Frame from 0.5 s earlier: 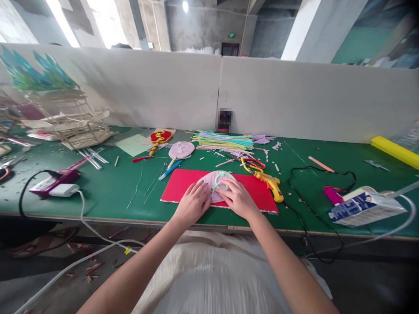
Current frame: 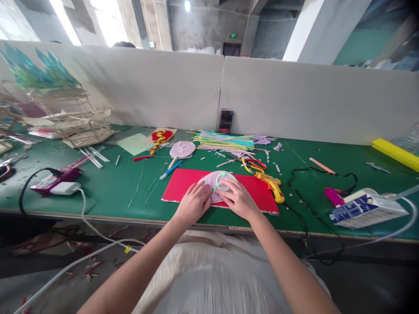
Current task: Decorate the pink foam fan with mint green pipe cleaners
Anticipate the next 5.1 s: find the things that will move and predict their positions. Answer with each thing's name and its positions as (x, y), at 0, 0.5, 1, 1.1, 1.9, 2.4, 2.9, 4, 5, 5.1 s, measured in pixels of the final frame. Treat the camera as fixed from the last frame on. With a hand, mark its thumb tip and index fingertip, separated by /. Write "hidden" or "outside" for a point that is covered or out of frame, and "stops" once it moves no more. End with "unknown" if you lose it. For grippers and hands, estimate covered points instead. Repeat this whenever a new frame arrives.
pink round fan with mint green decoration: (216, 188) (216, 188) (216, 188) (216, 188) (216, 188) (216, 188) (216, 188) (216, 188) (216, 169) (216, 169)
left hand: (210, 199)/(214, 192) (210, 199)/(214, 192) (210, 199)/(214, 192) (210, 199)/(214, 192) (209, 198)/(214, 192) (209, 198)/(214, 192) (210, 199)/(215, 192) (199, 183)/(199, 182) (211, 179)/(211, 173) (213, 181)/(213, 175)
right hand: (223, 196)/(216, 192) (223, 196)/(217, 192) (223, 196)/(216, 192) (223, 196)/(216, 192) (222, 197)/(216, 193) (222, 197)/(216, 193) (222, 196)/(216, 192) (236, 183)/(233, 176) (227, 172)/(227, 165) (225, 173)/(226, 166)

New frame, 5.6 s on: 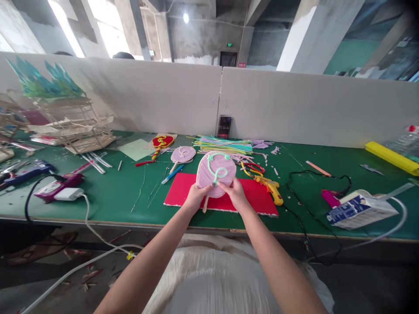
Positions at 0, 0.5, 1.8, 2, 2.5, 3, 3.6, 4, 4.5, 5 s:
pink round fan with mint green decoration: (216, 174) (221, 179) (214, 182) (215, 187) (213, 188) (210, 188) (211, 193) stops
yellow hot glue gun: (270, 186) (270, 186) (270, 186) (270, 186) (271, 185) (273, 180) (256, 177) (243, 184) stops
left hand: (214, 184)/(214, 180) (219, 189)/(217, 183) (208, 180)/(206, 181) (210, 183)/(206, 178) (205, 184)/(204, 178) (203, 176)/(205, 172) (204, 183)/(203, 178) (216, 196)/(217, 187) (219, 196)/(220, 189) (221, 194)/(220, 188)
right hand: (220, 183)/(222, 174) (231, 174)/(230, 171) (234, 176)/(232, 174) (251, 177)/(249, 175) (264, 188)/(278, 190) (270, 185)/(278, 187) (255, 187)/(263, 182) (246, 193)/(249, 185) stops

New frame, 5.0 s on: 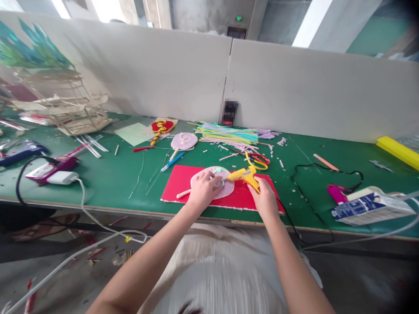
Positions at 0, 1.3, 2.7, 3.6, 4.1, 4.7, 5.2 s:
yellow hot glue gun: (245, 176) (247, 177) (248, 179) (255, 177) (265, 181) stops
left hand: (223, 185)/(222, 178) (222, 185)/(222, 180) (220, 203)/(223, 188) stops
right hand: (250, 184)/(252, 177) (252, 187)/(253, 179) (253, 189)/(255, 181) (253, 186)/(263, 180) (243, 186)/(236, 177) (232, 189)/(223, 184) (232, 189)/(223, 181)

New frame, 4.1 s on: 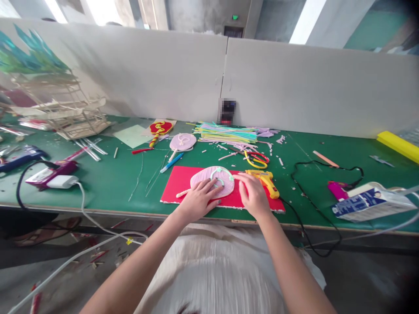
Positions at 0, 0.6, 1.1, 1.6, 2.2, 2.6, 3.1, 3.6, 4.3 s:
left hand: (219, 202)/(223, 187) (219, 203)/(223, 186) (219, 203)/(223, 188) (219, 203)/(223, 185) (219, 203)/(223, 185) (219, 203)/(223, 185) (219, 204)/(223, 185) (218, 202)/(220, 182) (208, 191)/(210, 178)
right hand: (242, 185)/(235, 176) (232, 189)/(223, 184) (231, 189)/(223, 181) (233, 189)/(223, 182) (229, 190)/(221, 184) (228, 190)/(222, 184) (228, 191)/(222, 184) stops

